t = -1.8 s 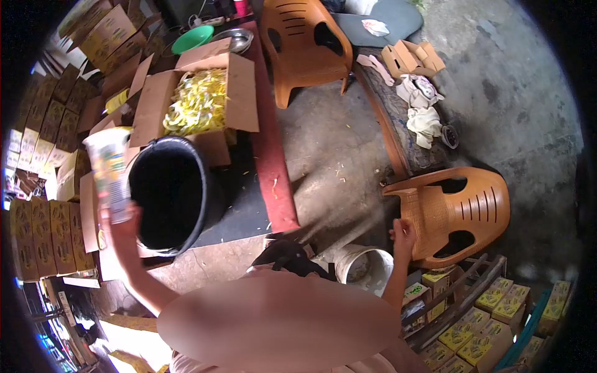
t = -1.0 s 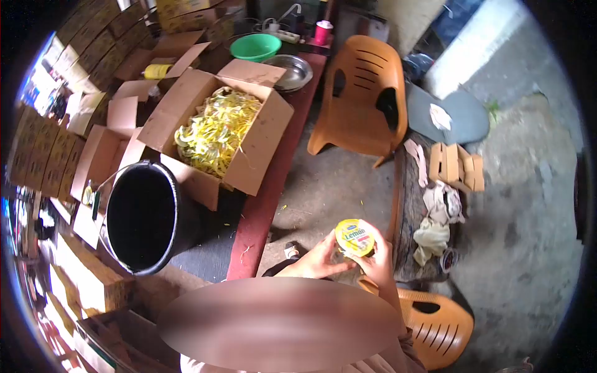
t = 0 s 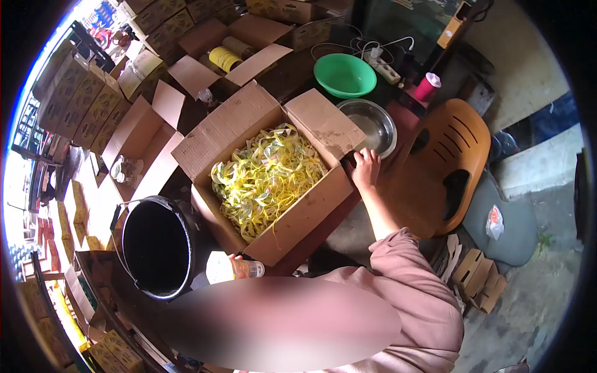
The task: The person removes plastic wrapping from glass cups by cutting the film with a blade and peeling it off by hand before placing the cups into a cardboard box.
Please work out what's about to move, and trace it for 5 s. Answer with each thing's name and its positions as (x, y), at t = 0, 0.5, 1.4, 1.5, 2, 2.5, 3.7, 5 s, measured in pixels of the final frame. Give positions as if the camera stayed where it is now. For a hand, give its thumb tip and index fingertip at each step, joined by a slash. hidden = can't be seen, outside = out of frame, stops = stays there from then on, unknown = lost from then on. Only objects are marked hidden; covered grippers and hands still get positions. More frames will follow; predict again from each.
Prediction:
clear plastic lemon drink cup with yellow top: (233, 269) (218, 271) (141, 269) (144, 266) stops
flat metal blade: hidden (355, 159) (228, 201) (195, 190) (146, 255) (150, 262) (139, 268) (138, 273)
left hand: (237, 269)/(228, 258) (235, 271)/(218, 259) (153, 266)/(131, 266) (155, 263)/(133, 264) (160, 260)/(137, 262) stops
right hand: (350, 161)/(354, 157) (362, 161)/(361, 158) (228, 194)/(226, 189) (202, 207)/(203, 202) (161, 254)/(143, 250) (157, 265)/(151, 246) (151, 264)/(139, 265) (150, 270)/(140, 270)

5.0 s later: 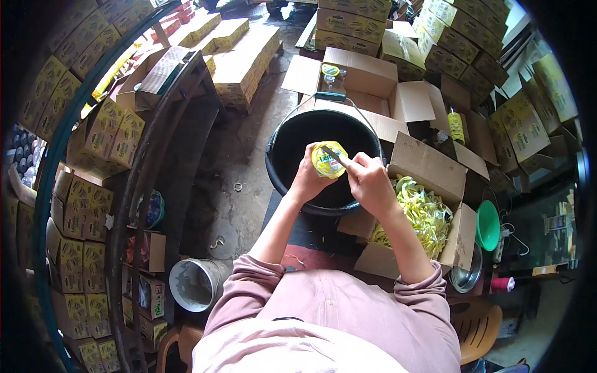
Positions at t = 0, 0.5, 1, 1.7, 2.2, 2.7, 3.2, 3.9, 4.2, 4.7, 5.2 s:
clear plastic lemon drink cup with yellow top: (328, 160) (328, 160) (328, 159) (338, 170) (338, 170) (340, 172) (339, 171) (305, 168) (303, 159) (293, 164) (300, 165)
flat metal blade: (335, 157) (336, 157) (340, 174) (348, 169) (348, 167) (348, 169) (371, 168) (396, 206) (416, 209) hidden hidden
left hand: (339, 174)/(322, 144) (340, 172)/(321, 144) (339, 173)/(320, 144) (346, 185)/(339, 154) (347, 186)/(340, 155) (347, 187)/(340, 157) (344, 186)/(339, 155) (322, 180)/(325, 159) (314, 170)/(318, 154) (304, 173)/(305, 158) (312, 175)/(314, 160)
right hand: (351, 172)/(343, 160) (345, 174)/(341, 160) (352, 196)/(347, 180) (367, 173)/(351, 169) (368, 171)/(352, 168) (368, 174)/(351, 170) (394, 172)/(380, 168) (402, 219)/(406, 207) (421, 223)/(428, 214) unknown

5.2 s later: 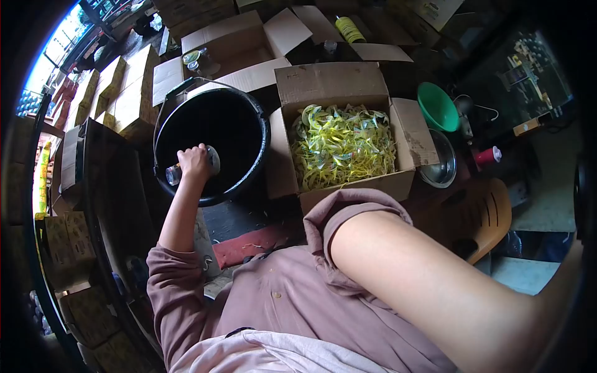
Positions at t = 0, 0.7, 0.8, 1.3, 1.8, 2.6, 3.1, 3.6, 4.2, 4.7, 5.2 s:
clear plastic lemon drink cup with yellow top: (192, 167) (201, 178) (199, 177) (212, 179) (208, 178) (212, 163) (213, 132) (389, 130) (391, 129) (392, 128) (402, 135)
flat metal blade: hidden (499, 202) (499, 210) (493, 218) (464, 178) (429, 149) (421, 149) (420, 133) (412, 125) stops
left hand: (207, 168)/(202, 154) (218, 185)/(204, 171) (216, 187)/(202, 174) (227, 185)/(211, 183) (217, 174)/(205, 182) (224, 144)/(209, 144) (209, 110)/(207, 111) (390, 150)/(384, 111) (389, 150)/(379, 110) (397, 150)/(381, 116) (410, 158)/(400, 123)

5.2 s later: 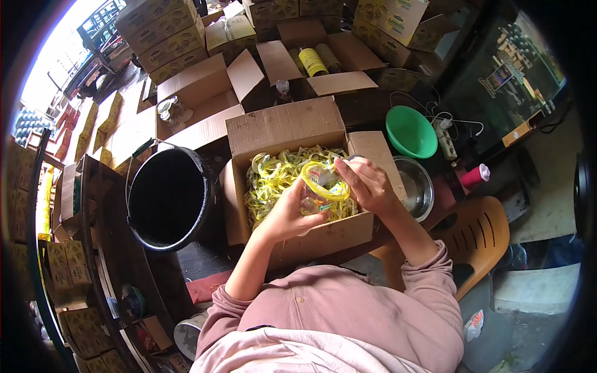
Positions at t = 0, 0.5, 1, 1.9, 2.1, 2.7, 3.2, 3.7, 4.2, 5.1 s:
clear plastic lemon drink cup with yellow top: (321, 188) (315, 209) (321, 174) (314, 206) (317, 197) (320, 189) (315, 198) (306, 175) (299, 179) (295, 190)
flat metal blade: (332, 174) (337, 165) (343, 157) (319, 180) (330, 153) (330, 160) (319, 167) (337, 157) (330, 182) (335, 157)
left hand: (330, 214)/(321, 174) (316, 228)/(335, 206) (324, 199)/(310, 162) (297, 225)/(339, 217) (310, 206)/(334, 186) (329, 215)/(329, 183) (318, 227)/(334, 195) (310, 199)/(305, 161) (307, 202)/(293, 160) (300, 218)/(296, 175)
right hand: (344, 178)/(336, 158) (338, 182)/(329, 164) (346, 165)/(337, 148) (331, 182)/(322, 164) (333, 170)/(323, 151) (335, 169)/(325, 153) (330, 165)/(326, 145) (352, 158)/(347, 152) (340, 183)/(335, 179) (332, 162)/(330, 143)

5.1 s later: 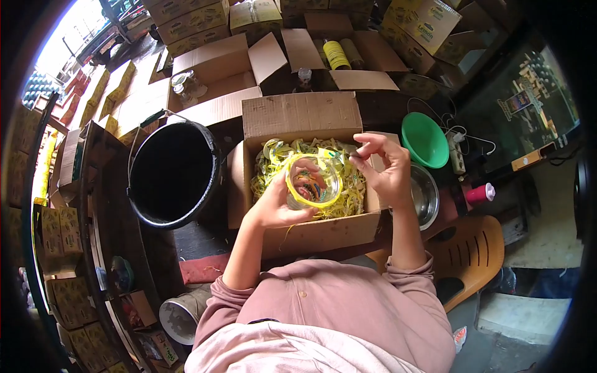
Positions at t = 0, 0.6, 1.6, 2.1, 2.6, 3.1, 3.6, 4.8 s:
clear plastic lemon drink cup with yellow top: (312, 182) (303, 181) (294, 172) (293, 170) (299, 176) (276, 194) (290, 182) (305, 199)
flat metal blade: (358, 154) (339, 192) (354, 176) (331, 167) (322, 171) (373, 177) (341, 182) (335, 187)
left hand: (314, 211)/(316, 167) (298, 208)/(306, 171) (298, 196)/(294, 160) (300, 195)/(299, 161) (297, 187)/(315, 160) (284, 179)/(289, 160) (304, 204)/(277, 163) (316, 226)/(300, 178)
right hand: (354, 159)/(356, 140) (345, 206)/(318, 162) (366, 183)/(356, 171) (349, 185)/(347, 181) (346, 187)/(345, 186) (391, 180)/(374, 161) (345, 190)/(348, 184) (337, 197)/(340, 189)

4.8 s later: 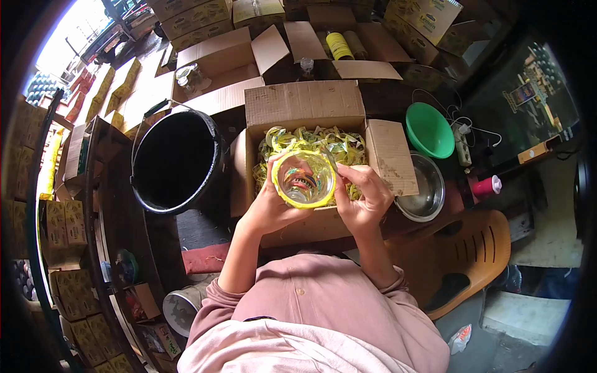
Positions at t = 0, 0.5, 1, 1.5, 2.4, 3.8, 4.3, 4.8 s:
flat metal blade: (333, 165) (334, 168) (334, 175) (330, 173) (329, 167) (385, 186) (381, 181) hidden
left hand: (315, 208)/(298, 158) (309, 199)/(293, 148) (309, 202)/(284, 149) (304, 201)/(269, 148) (306, 195)/(289, 145) (305, 196)/(279, 152) (314, 199)/(295, 154) (311, 202)/(291, 157)
right hand: (335, 177)/(337, 166) (338, 182)/(342, 176) (333, 190)/(337, 183) (330, 181)/(331, 172) (327, 182)/(333, 176) (384, 187)/(396, 176) (359, 171)/(363, 164) (327, 174)/(332, 169)

